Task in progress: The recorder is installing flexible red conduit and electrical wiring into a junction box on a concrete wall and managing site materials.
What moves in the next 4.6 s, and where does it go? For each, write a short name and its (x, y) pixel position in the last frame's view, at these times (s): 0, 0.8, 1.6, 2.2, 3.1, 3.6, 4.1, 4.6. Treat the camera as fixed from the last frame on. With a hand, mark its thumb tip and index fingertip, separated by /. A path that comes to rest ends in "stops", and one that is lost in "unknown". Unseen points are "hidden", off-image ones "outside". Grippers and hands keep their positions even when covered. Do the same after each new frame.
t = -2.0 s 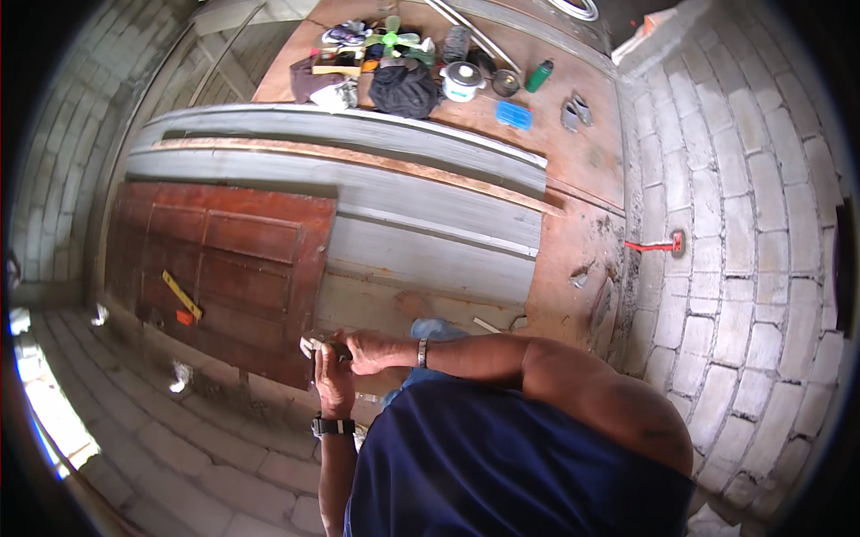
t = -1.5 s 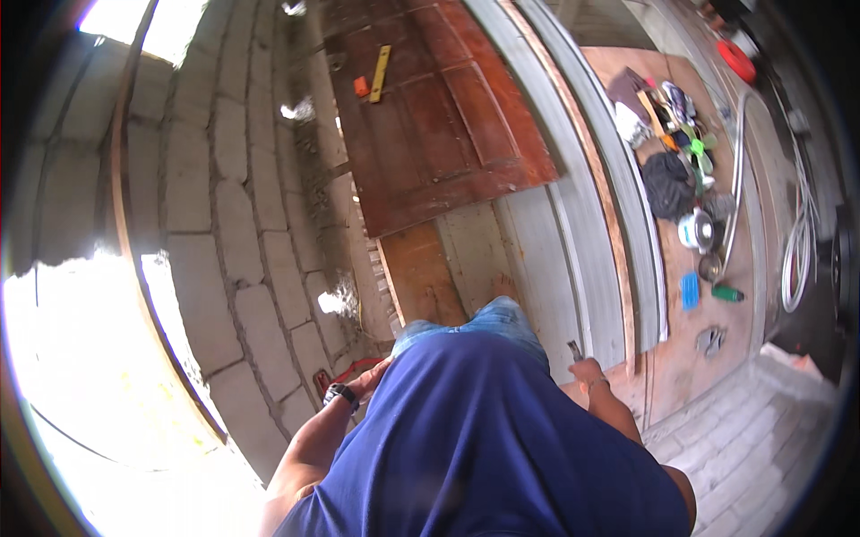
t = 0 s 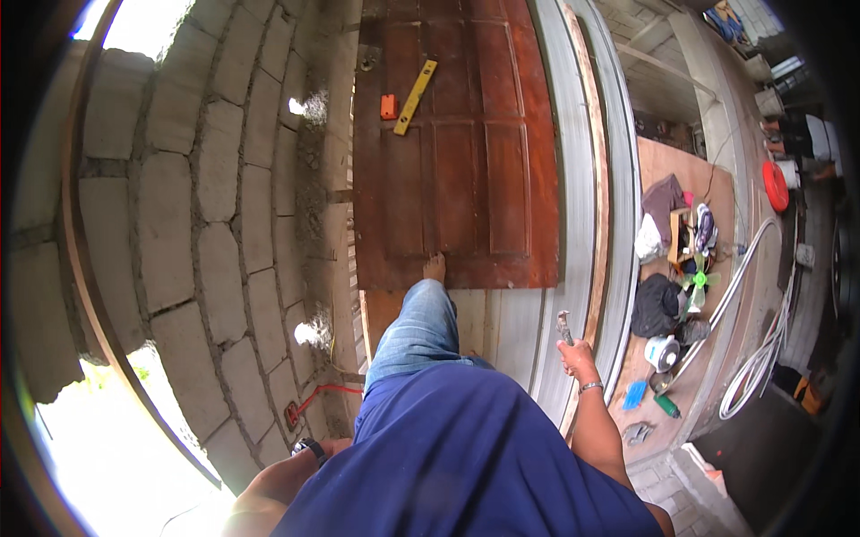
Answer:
claw hammer: (566, 332) (584, 290) (469, 192) (446, 213) (441, 298) (472, 373) (490, 355) (489, 367)
left hand: (373, 383)/(382, 379) (401, 398)/(412, 396) (458, 402)/(462, 397) (512, 382)/(515, 376) (494, 420)/(487, 413) (464, 426)/(466, 426) (460, 408)/(462, 409) (473, 420)/(472, 419)
right hand: (560, 344)/(564, 353) (581, 302)/(589, 312) (484, 198)/(498, 190) (468, 203)/(472, 184) (461, 305)/(466, 298) (482, 383)/(485, 372) (499, 366)/(502, 361) (499, 376)/(500, 373)

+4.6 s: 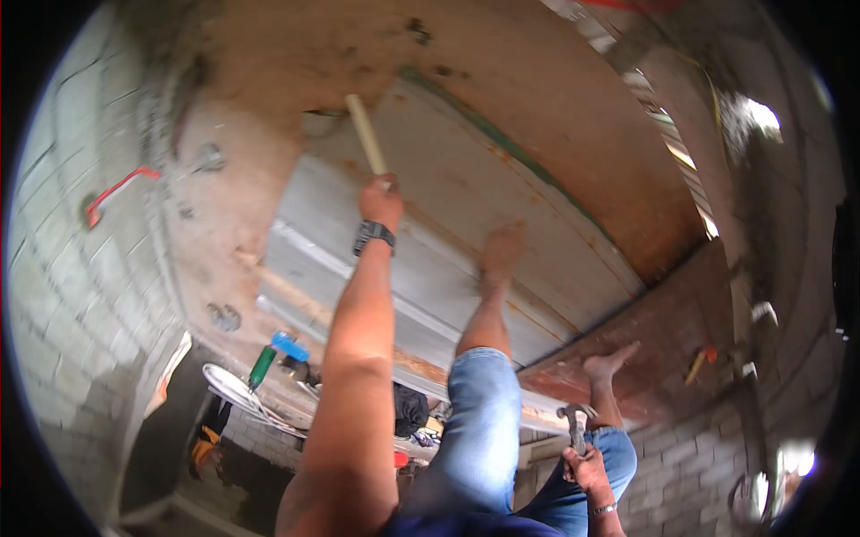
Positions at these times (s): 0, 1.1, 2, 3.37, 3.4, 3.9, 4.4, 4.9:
claw hammer: (578, 432) (615, 411) (615, 468) (615, 513) (616, 513) (597, 509) (611, 505) (652, 503)
short white pipe with nail: (368, 140) (414, 105) (508, 357) (744, 435) (747, 435) (717, 481) (672, 501) (698, 501)
left hand: (392, 183)/(390, 178) (409, 141)/(402, 145) (483, 395)/(486, 386) (731, 466)/(738, 459) (733, 465)/(742, 457) (707, 498)/(715, 490) (678, 511)/(684, 505) (690, 513)/(690, 512)
right hand: (564, 450)/(570, 458) (601, 427)/(607, 440) (602, 483)/(605, 481) (606, 523)/(596, 522) (607, 524)/(597, 522) (589, 518)/(579, 518) (612, 512)/(601, 508) (646, 511)/(641, 509)

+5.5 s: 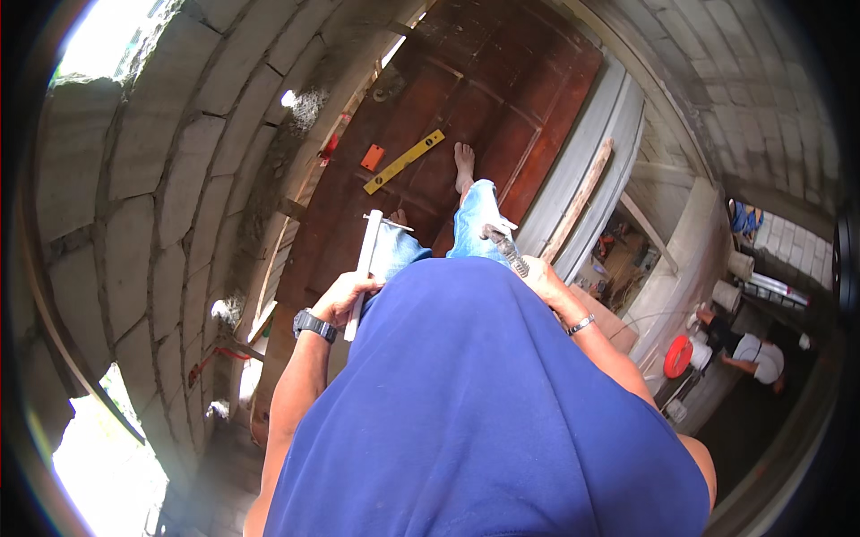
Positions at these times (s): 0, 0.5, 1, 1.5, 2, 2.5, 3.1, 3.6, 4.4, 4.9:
claw hammer: (507, 247) (531, 183) (560, 136) (552, 77) (498, 29) outside (387, 31) (377, 32) (380, 37) (377, 44)
short white pipe with nail: (363, 273) (397, 250) (428, 182) (437, 121) (439, 87) (408, 123) (407, 182) (422, 192) (364, 169) (405, 202)
yellow spirit level: (403, 161) (403, 161) (403, 161) (403, 161) (403, 161) (403, 161) (403, 161) (424, 188) (438, 192) (438, 192)
orange junction box: (372, 157) (372, 157) (372, 157) (372, 157) (372, 157) (372, 157) (372, 157) (372, 157) (372, 159) (414, 188)
left hand: (381, 285)/(379, 288) (416, 254)/(418, 259) (450, 184)/(456, 194) (453, 118)/(462, 126) (451, 82)/(462, 86) (409, 107)/(419, 113) (410, 161)/(421, 175) (426, 176)/(434, 183) (366, 156)/(376, 174) (405, 192)/(419, 202)
right hand: (509, 274)/(515, 272) (537, 202)/(541, 207) (572, 153)/(577, 157) (569, 89)/(573, 96) (520, 34)/(525, 35) outside (398, 28)/(391, 25) (383, 30)/(373, 28) (389, 32)/(382, 29) (387, 41)/(382, 37)

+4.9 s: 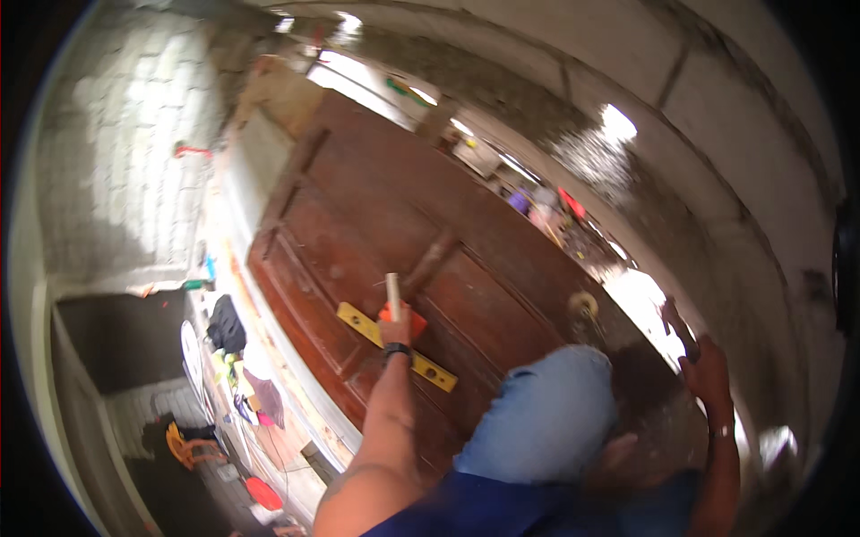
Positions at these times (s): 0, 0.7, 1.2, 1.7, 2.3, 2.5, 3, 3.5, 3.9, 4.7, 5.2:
claw hammer: (683, 334) (717, 314) (726, 247) (785, 249) hidden hidden hidden (790, 455) (801, 428) (752, 478) (700, 465)
short white pipe with nail: (394, 298) (410, 230) (409, 231) (414, 236) (415, 236) (411, 234) (418, 227) (419, 223) (417, 229) stops
left hand: (404, 303)/(393, 318) (413, 244)/(400, 246) (425, 239)/(409, 252) (429, 239)/(403, 237) (429, 236)/(408, 239) (426, 235)/(407, 243) (429, 235)/(408, 241) (427, 233)/(409, 237) (425, 235)/(409, 236) (426, 240)/(412, 238) (419, 235)/(407, 236)
right hand: (681, 359)/(693, 350) (715, 330)/(732, 314) (734, 283)/(755, 270) (780, 269)/(807, 282) (778, 275)/(801, 288) (788, 343)/(806, 361) (774, 418)/(785, 438) unknown

